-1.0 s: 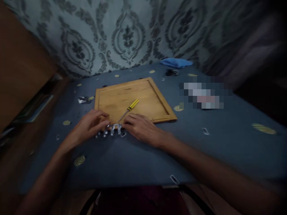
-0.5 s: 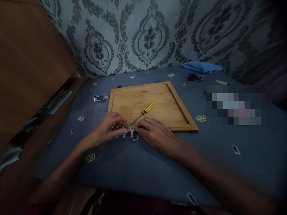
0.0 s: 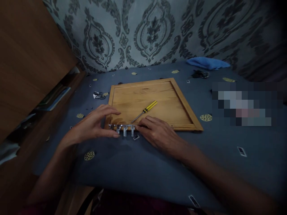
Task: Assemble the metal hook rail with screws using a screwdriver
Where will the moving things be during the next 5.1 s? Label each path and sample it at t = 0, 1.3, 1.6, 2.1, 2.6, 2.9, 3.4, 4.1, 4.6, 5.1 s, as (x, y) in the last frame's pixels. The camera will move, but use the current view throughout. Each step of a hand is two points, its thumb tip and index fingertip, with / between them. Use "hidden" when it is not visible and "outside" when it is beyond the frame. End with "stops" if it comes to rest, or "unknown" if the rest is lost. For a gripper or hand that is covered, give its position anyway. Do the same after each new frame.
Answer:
left hand: (120, 137)/(122, 116) (137, 142)/(131, 129) (136, 141)/(131, 129) (126, 148)/(128, 127) (125, 152)/(127, 129) (123, 151)/(127, 127) (131, 146)/(128, 128) (135, 143)/(131, 129) (137, 139)/(132, 130) (136, 138)/(133, 129)

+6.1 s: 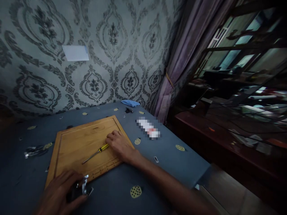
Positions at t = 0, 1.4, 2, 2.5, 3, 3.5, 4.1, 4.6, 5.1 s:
yellow and black screwdriver: (100, 150) (90, 159) (88, 161) (88, 163) (87, 164) (88, 162) (86, 166) stops
left hand: (86, 191)/(85, 180) (89, 194)/(83, 181) (89, 194)/(83, 181) (89, 194)/(83, 181) (89, 194)/(81, 183) (89, 192)/(83, 181) (83, 203)/(82, 185) (85, 199)/(86, 181) (85, 191)/(86, 182)
right hand: (109, 145)/(107, 146) (87, 158)/(90, 159) (85, 162)/(88, 162) (83, 165)/(87, 165) (82, 166)/(87, 166) (84, 164)/(89, 167) (82, 167)/(87, 172) stops

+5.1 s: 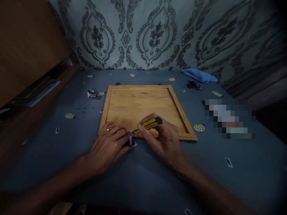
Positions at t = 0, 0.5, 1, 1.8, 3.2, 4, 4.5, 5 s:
yellow and black screwdriver: (145, 125) (145, 125) (150, 122) (137, 119) (135, 120) (136, 122) (141, 117) (137, 122)
right hand: (139, 124)/(143, 130) (139, 124)/(142, 131) (142, 120)/(144, 126) (123, 120)/(133, 120) (129, 120)/(127, 113) (128, 122)/(135, 120) (134, 115)/(141, 118) (126, 125)/(135, 123)

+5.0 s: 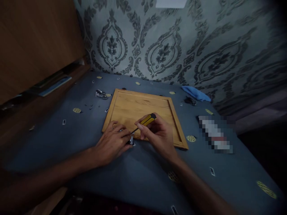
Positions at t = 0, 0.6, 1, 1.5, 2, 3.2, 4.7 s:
yellow and black screwdriver: (142, 124) (141, 121) (141, 121) (137, 118) (142, 117) (141, 120) (143, 122)
right hand: (134, 124)/(140, 125) (139, 121)/(138, 118) (133, 122)/(139, 122) (130, 117)/(133, 118) (140, 116)/(135, 113) (136, 120)/(137, 118) (139, 118)/(148, 126)

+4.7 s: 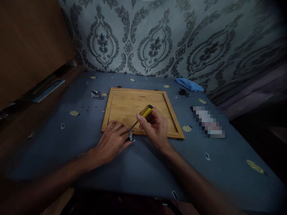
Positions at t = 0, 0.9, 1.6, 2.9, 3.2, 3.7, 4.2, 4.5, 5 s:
right hand: (136, 114)/(144, 121) (134, 117)/(137, 116) (134, 118)/(135, 117) (138, 116)/(142, 119) (140, 114)/(146, 121) (134, 116)/(140, 120) (133, 118)/(137, 122) (132, 117)/(137, 122) (131, 117)/(140, 124)

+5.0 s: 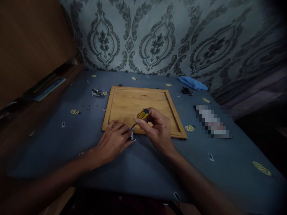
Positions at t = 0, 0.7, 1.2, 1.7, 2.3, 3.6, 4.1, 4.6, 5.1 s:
yellow and black screwdriver: (139, 119) (147, 117) (142, 118) (142, 117) (135, 119) (143, 119) (138, 119) (136, 117) (138, 118)
right hand: (132, 116)/(142, 123) (144, 111)/(149, 119) (140, 113)/(147, 122) (141, 110)/(140, 108) (122, 105)/(136, 121) (138, 102)/(147, 123) (139, 106)/(137, 120) (133, 109)/(132, 115) (130, 116)/(135, 120)

